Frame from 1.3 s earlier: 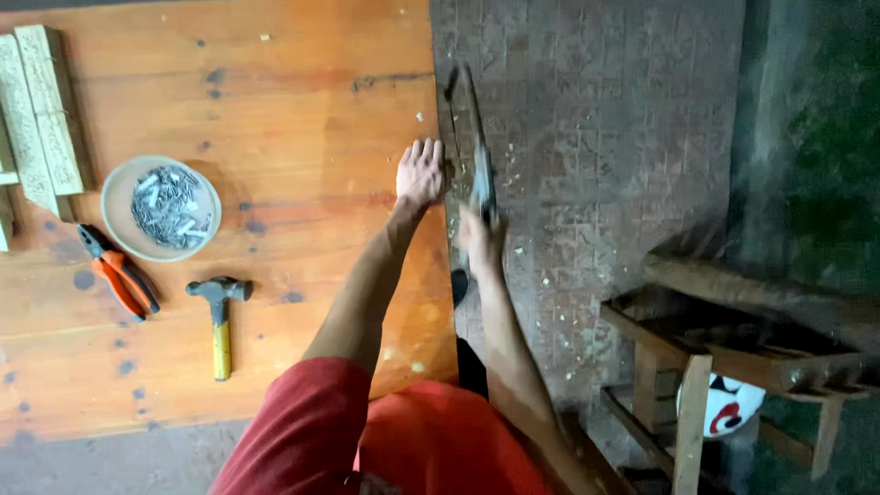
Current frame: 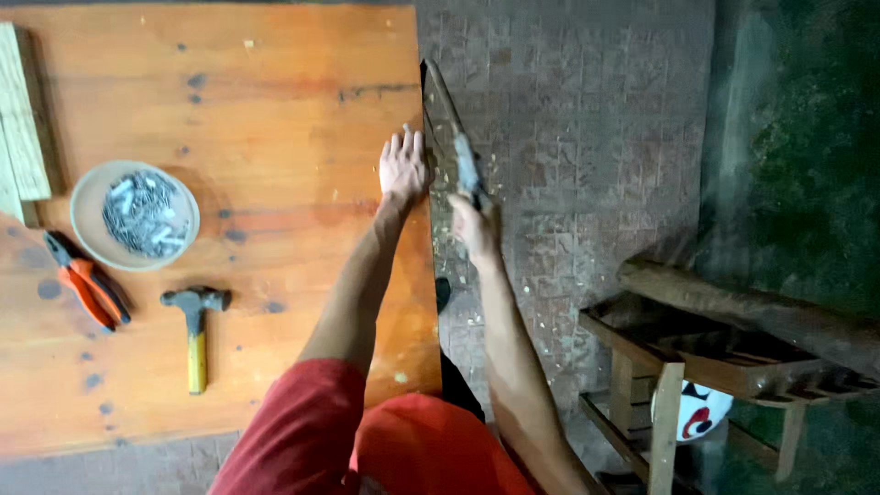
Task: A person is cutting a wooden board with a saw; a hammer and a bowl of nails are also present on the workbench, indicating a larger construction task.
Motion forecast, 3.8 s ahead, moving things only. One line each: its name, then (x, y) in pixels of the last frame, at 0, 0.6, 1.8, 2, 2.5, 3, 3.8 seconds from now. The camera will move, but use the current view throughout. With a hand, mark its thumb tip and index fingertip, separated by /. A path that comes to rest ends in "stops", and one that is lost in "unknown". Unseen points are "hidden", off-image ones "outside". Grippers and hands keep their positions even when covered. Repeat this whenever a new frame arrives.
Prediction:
hacksaw with gray handle: (461, 148) (459, 143) (468, 196) (463, 192) (468, 182) (461, 178) (462, 173)
left hand: (428, 157)/(419, 138) (424, 162)/(422, 137) (430, 199)/(422, 189) stops
right hand: (451, 194)/(457, 216) (445, 190)/(450, 210) (484, 229)/(459, 264) (471, 235)/(453, 270) (479, 216)/(458, 249) (470, 206)/(453, 238) (469, 191)/(453, 226)

